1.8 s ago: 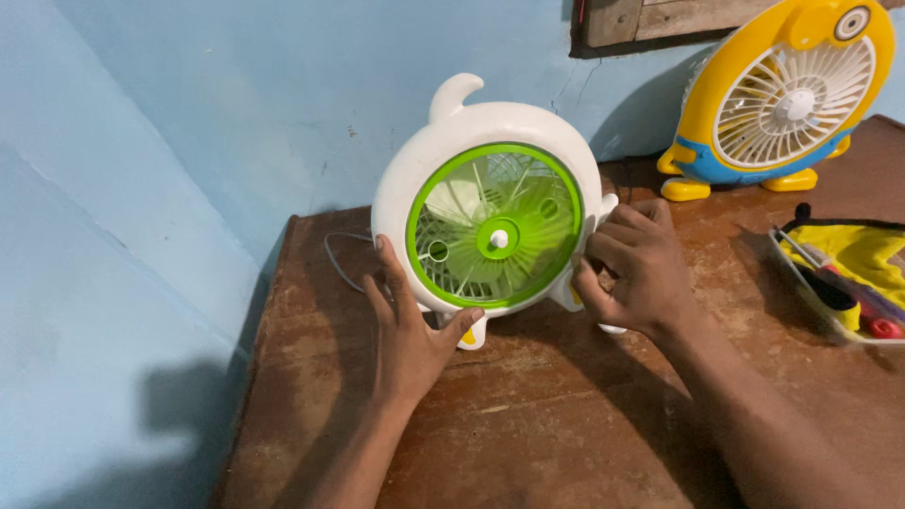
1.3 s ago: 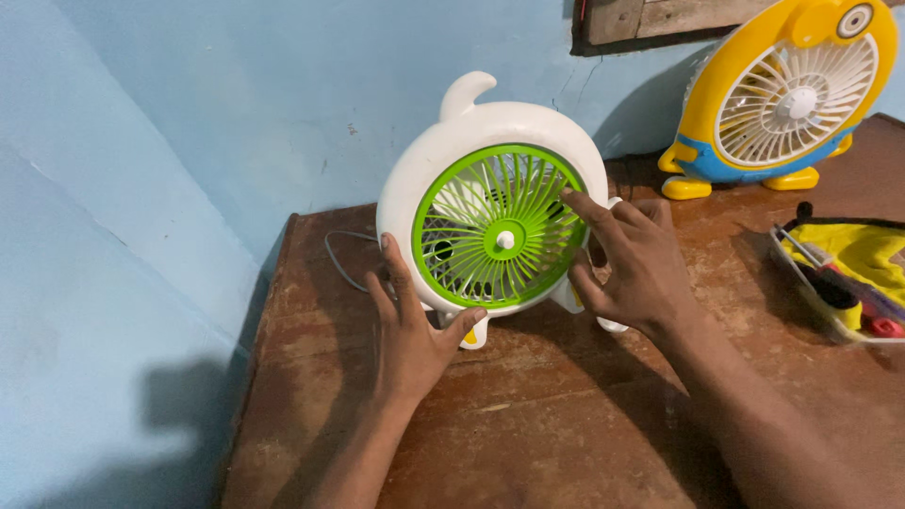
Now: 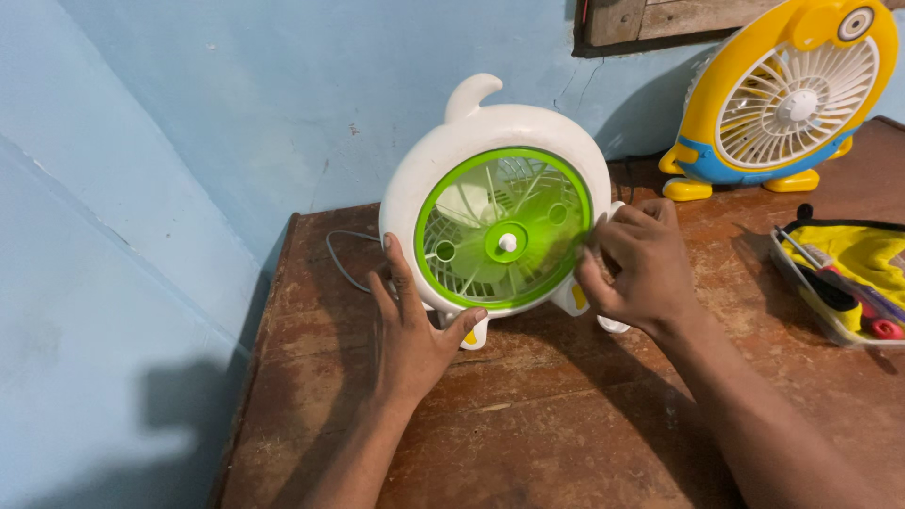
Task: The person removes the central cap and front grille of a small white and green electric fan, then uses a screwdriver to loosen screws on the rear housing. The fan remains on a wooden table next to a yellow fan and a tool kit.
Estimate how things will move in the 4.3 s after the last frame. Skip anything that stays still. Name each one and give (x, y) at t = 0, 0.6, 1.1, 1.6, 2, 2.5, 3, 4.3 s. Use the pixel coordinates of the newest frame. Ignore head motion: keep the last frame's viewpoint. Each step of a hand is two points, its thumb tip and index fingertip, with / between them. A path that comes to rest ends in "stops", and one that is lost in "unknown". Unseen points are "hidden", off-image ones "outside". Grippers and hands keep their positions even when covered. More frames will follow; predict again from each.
right hand: (582, 253)/(590, 254) (583, 259)/(567, 194) (582, 259)/(567, 206) (586, 266)/(592, 265) (578, 268)/(560, 194) (586, 259)/(586, 246) (584, 261)/(569, 196) (612, 211)/(642, 153)

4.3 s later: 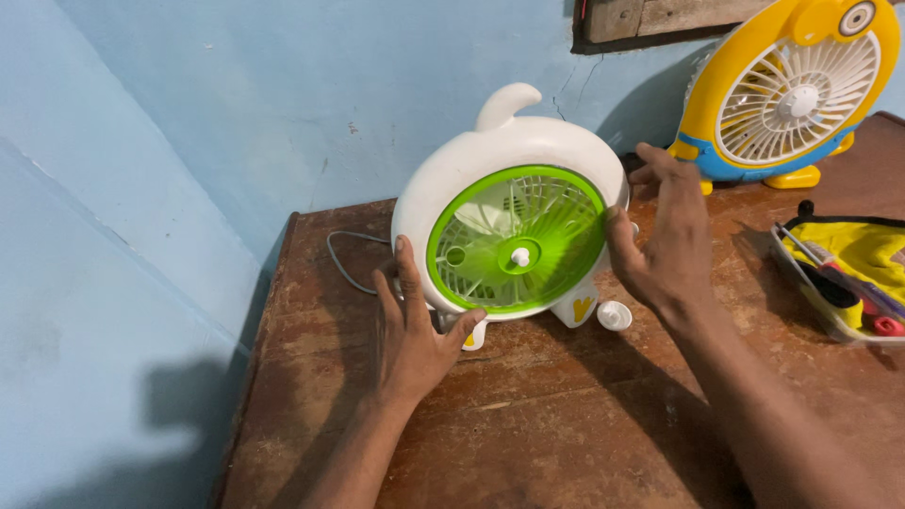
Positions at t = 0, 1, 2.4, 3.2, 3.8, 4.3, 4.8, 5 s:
white and green electric fan: (509, 223) (498, 254) (498, 278) stops
red and black screwdriver: (847, 287) (847, 287) (847, 287) (895, 322) (774, 188) (661, 252) (633, 226) (630, 215)
small round white cap: (614, 315) (614, 315) (620, 294) stops
left hand: (484, 322)/(401, 243) (429, 316)/(391, 273) (525, 364)/(517, 312) (541, 376)/(536, 323) (512, 345)/(530, 325) (503, 340)/(526, 330) (513, 343)/(533, 319) (514, 347)/(522, 300)
right hand: (615, 208)/(645, 150) (588, 266)/(603, 221) (619, 287)/(618, 279) (772, 233)/(784, 206) (766, 184)/(766, 177) (653, 206)/(665, 199) (623, 240)/(630, 234) (649, 233)/(652, 202)

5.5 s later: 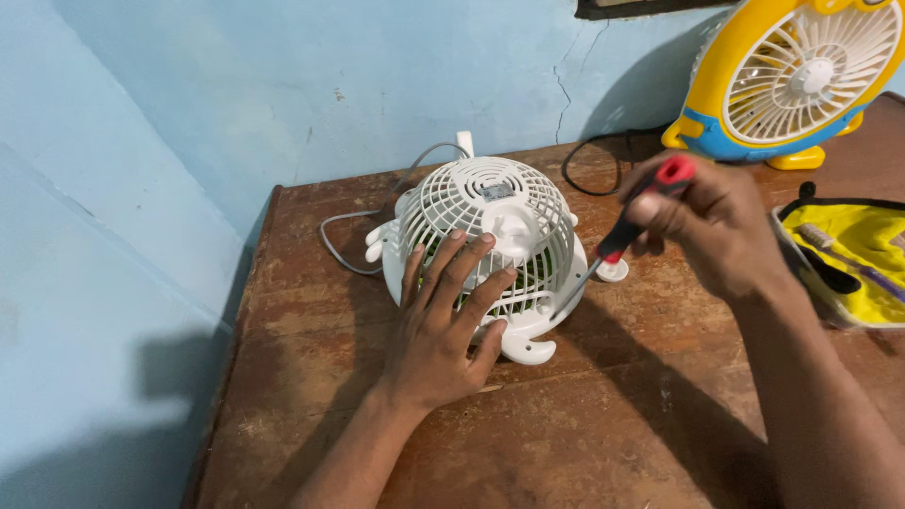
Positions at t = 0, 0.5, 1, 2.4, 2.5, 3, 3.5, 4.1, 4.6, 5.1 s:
red and black screwdriver: (619, 238) (559, 280) (524, 302) (510, 305) (507, 303) (503, 307) (500, 310) (502, 305) stops
left hand: (504, 325)/(509, 271) (500, 324)/(510, 272) (491, 313)/(494, 268) (491, 314)/(490, 267) (491, 311)/(493, 266) (491, 311)/(493, 266) (487, 315)/(492, 267) (493, 311)/(491, 266) (486, 315)/(493, 268) (491, 319)/(419, 224)
right hand: (636, 204)/(630, 202) (551, 280)/(560, 257) (516, 328)/(506, 279) (521, 296)/(502, 279) (501, 329)/(490, 287) (525, 289)/(498, 271) (524, 293)/(499, 278) (540, 270)/(513, 272) (518, 291)/(508, 267) (497, 312)/(499, 264)

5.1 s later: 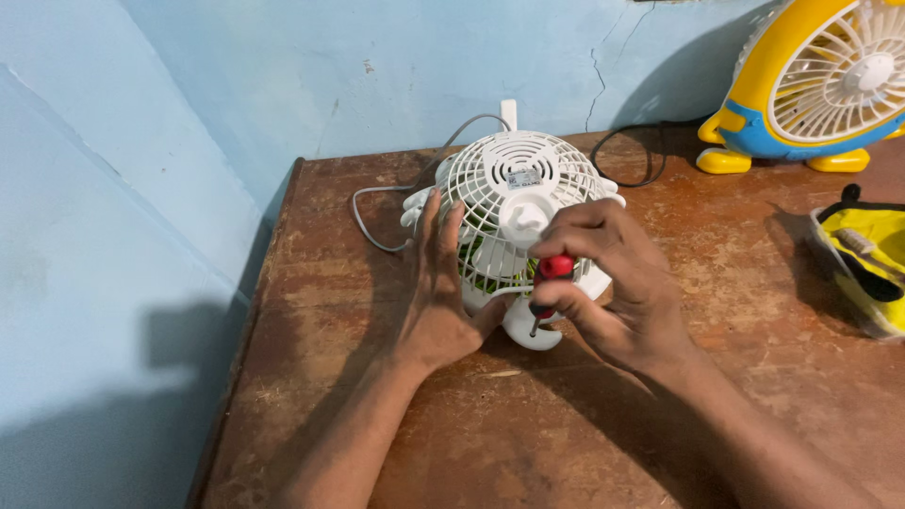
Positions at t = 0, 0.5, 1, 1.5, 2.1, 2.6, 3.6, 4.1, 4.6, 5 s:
right hand: (530, 300)/(535, 250) (535, 305)/(531, 254) (540, 305)/(535, 268) (578, 266)/(544, 249) (559, 259)/(543, 240) (564, 263)/(546, 237) (563, 262)/(554, 232) (551, 272)/(556, 247) (546, 275)/(549, 247) (540, 287)/(547, 240)

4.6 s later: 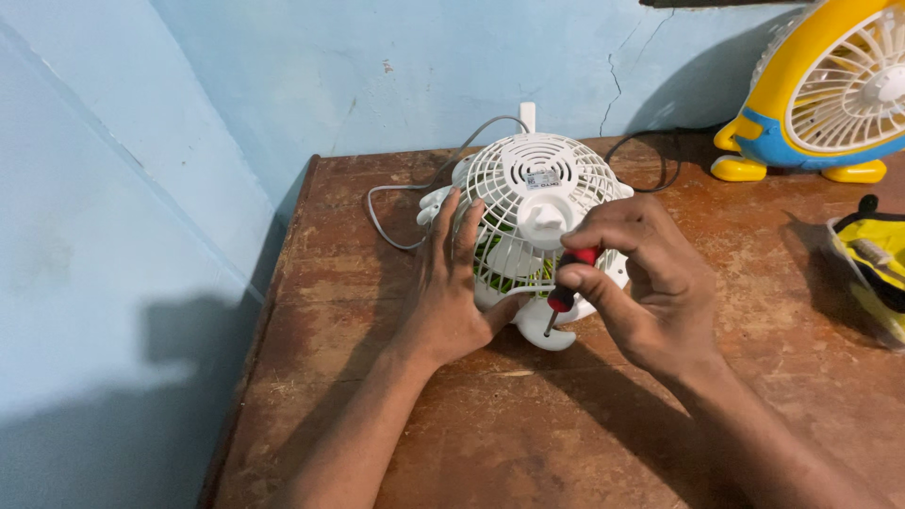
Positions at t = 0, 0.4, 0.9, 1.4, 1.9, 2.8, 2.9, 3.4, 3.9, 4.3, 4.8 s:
right hand: (562, 275)/(565, 247) (556, 287)/(564, 240) (553, 284)/(557, 245) (564, 280)/(566, 244) (557, 283)/(563, 245) (553, 288)/(556, 223) (555, 279)/(559, 211) (559, 281)/(558, 234) (560, 276)/(552, 236) (555, 289)/(562, 250) (577, 262)/(555, 241)

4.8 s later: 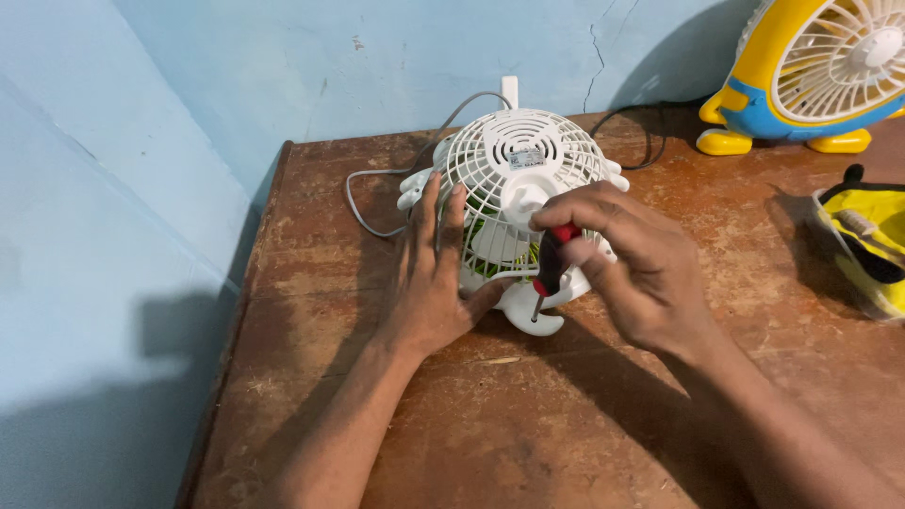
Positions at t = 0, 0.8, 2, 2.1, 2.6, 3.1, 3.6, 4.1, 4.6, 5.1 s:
red and black screwdriver: (550, 269) (548, 280) (548, 274) (548, 268) (547, 268) (547, 263) (568, 244) (633, 203) (617, 217) (587, 246)
left hand: (514, 289)/(454, 187) (511, 294)/(448, 189) (515, 293)/(496, 220) (512, 292)/(497, 223) (502, 285)/(499, 220) (500, 283)/(499, 219) (493, 274)/(502, 226) (478, 263)/(488, 270) (470, 265)/(480, 278) (458, 269)/(472, 274)
right hand: (562, 244)/(538, 222) (537, 282)/(529, 243) (537, 274)/(535, 223) (545, 254)/(537, 221) (539, 260)/(534, 216) (542, 254)/(537, 209) (601, 219)/(595, 166) (680, 169)/(701, 130) (644, 182)/(649, 154) (579, 226)/(595, 195)

